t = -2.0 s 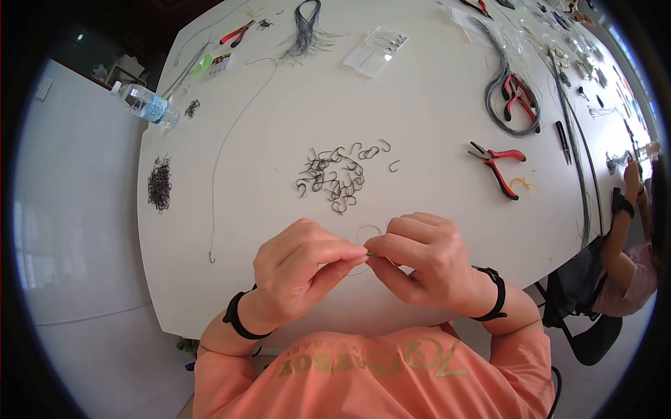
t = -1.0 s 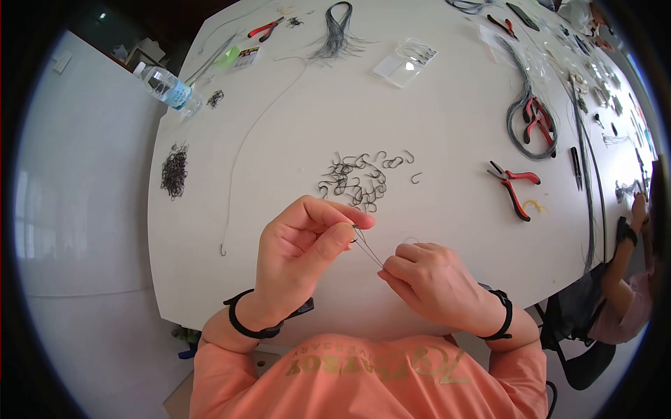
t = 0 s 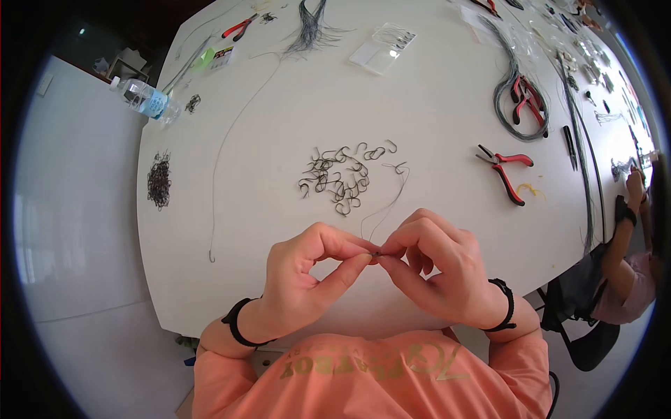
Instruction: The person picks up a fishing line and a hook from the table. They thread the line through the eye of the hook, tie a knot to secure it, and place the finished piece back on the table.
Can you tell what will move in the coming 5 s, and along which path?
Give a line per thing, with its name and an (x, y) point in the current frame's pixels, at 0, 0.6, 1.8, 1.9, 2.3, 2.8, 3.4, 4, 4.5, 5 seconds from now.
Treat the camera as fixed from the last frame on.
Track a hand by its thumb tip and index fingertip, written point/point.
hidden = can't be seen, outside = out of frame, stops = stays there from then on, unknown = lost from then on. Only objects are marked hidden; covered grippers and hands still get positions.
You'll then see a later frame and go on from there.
dark metal fishing hook: (374, 255) (380, 258) (376, 250) (377, 248) (373, 243) (374, 244) (379, 248) (378, 248) (386, 263) (378, 249)
thin gray fishing line: (399, 192) (404, 193) (401, 181) (404, 188) (440, 217) (468, 221) (485, 234) (462, 230) (454, 221) (461, 222)
left hand: (360, 257)/(355, 255) (366, 260)/(359, 259) (363, 253)/(362, 255) (363, 253)/(360, 254) (358, 243)/(358, 247) (361, 242)/(362, 248) (365, 245)/(367, 248) (360, 247)/(359, 249) (371, 264)/(369, 261) (364, 248)/(370, 249)
right hand: (384, 260)/(393, 250) (396, 255)/(412, 263) (427, 235)/(436, 236) (443, 227)/(452, 227) (523, 185)/(531, 195) (587, 183)/(588, 194) (604, 211)/(605, 217) (460, 267)/(475, 217) (411, 259)/(408, 258) (491, 219)/(494, 219)

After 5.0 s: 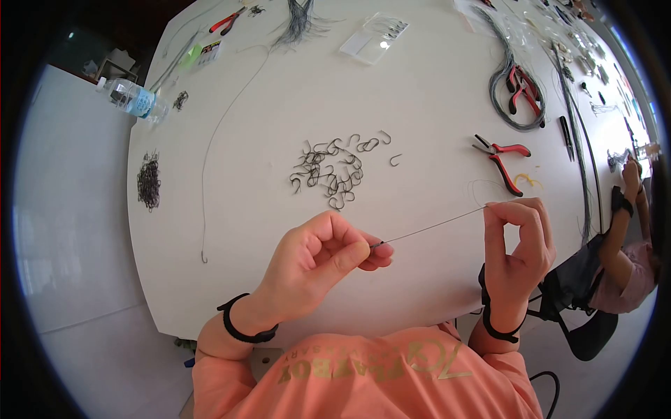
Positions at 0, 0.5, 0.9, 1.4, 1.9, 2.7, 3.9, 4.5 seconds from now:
dark metal fishing hook: (375, 245) (371, 247) (368, 247) (369, 249) (364, 240) (383, 273) stops
thin gray fishing line: (461, 216) (464, 220) (469, 221) (473, 221) (462, 225) (461, 185) stops
left hand: (361, 245)/(367, 246) (355, 243)/(358, 248) (353, 246)/(355, 249) (354, 249)/(356, 251) (350, 244)/(344, 242) (371, 271)/(366, 269) (369, 273)/(368, 276) (371, 270)/(370, 274)
right hand: (492, 212)/(495, 212) (503, 213)/(507, 217) (516, 212)/(522, 215) (522, 209)/(528, 214) (502, 223)/(507, 214) (396, 278)/(397, 274) (397, 282)/(403, 278) (393, 279)/(394, 272)

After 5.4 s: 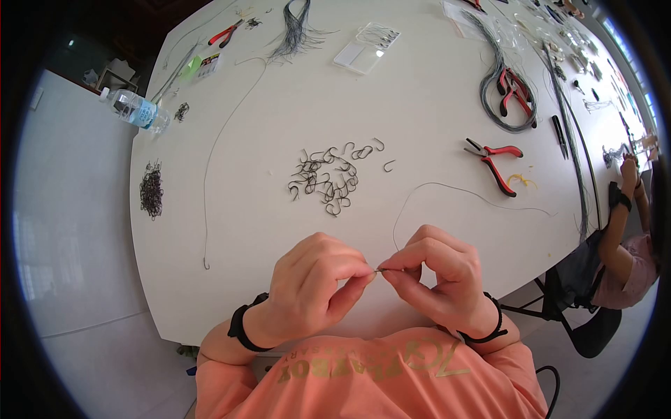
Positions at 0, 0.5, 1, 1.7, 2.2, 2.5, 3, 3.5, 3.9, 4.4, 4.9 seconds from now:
dark metal fishing hook: (377, 270) (377, 272) (380, 273) (378, 267) (372, 267) (342, 232) (345, 233) (345, 238) (347, 231) stops
thin gray fishing line: (449, 185) (449, 186) (449, 186) (447, 185) (449, 193) (382, 215) (407, 169) (403, 163) (412, 164) stops
left hand: (364, 267)/(363, 267) (364, 268)/(362, 270) (367, 265)/(367, 271) (363, 265)/(360, 265) (355, 266)/(347, 267) (327, 237)/(317, 237) (333, 235)/(326, 225) (333, 242)/(329, 239) (325, 240)/(322, 235) (335, 236)/(331, 228) (333, 236)/(327, 231)
right hand: (389, 272)/(388, 266) (390, 272)/(389, 268) (392, 273)/(393, 269) (395, 270)/(392, 265) (403, 268)/(396, 267) (381, 237)/(373, 201) (359, 236)/(363, 230) (360, 235)/(364, 230) (366, 229)/(366, 222) (365, 231)/(358, 225) (362, 234)/(360, 225)

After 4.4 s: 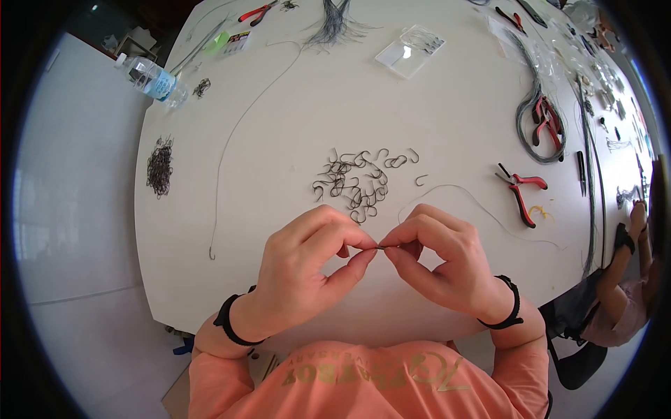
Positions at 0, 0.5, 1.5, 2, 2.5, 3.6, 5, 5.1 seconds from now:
dark metal fishing hook: (379, 248) (378, 250) (375, 265) (371, 274) (368, 276) (376, 255) stops
thin gray fishing line: (461, 189) (461, 193) (461, 195) (459, 198) (461, 202) (464, 198) (463, 210) (463, 210)
left hand: (364, 251)/(364, 244) (363, 251)/(361, 247) (357, 264)/(360, 262) (355, 268)/(355, 269) (358, 275)/(354, 273) (357, 256)/(353, 255) (364, 259)/(357, 259) (365, 260)/(357, 258)
right hand: (397, 251)/(392, 244) (394, 253)/(396, 246) (393, 264)/(395, 262) (389, 271)/(389, 269) (389, 272)/(384, 269) (392, 257)/(390, 252) (388, 260)/(387, 258) (388, 261)/(387, 258)

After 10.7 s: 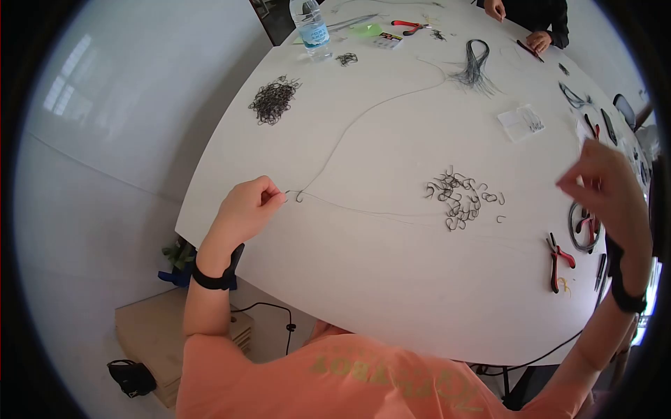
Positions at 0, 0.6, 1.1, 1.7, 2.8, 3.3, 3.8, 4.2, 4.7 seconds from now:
dark metal fishing hook: (287, 193) (300, 196) (298, 195) (298, 195) (314, 199) stops
thin gray fishing line: (409, 215) (332, 122) (332, 125) (334, 127) (392, 103) stops
thin gray fishing line: hidden hidden hidden hidden hidden hidden (592, 224) (588, 267) (573, 299)
left hand: (280, 197)/(271, 201) (289, 194)/(285, 200) (286, 195)/(281, 197) (287, 197)/(278, 201) (248, 395)/(279, 387) unknown
right hand: (568, 186)/(572, 184) (416, 80)/(401, 42) (469, 219)/(456, 189) (513, 254)/(503, 232) (562, 278)/(566, 259) unknown

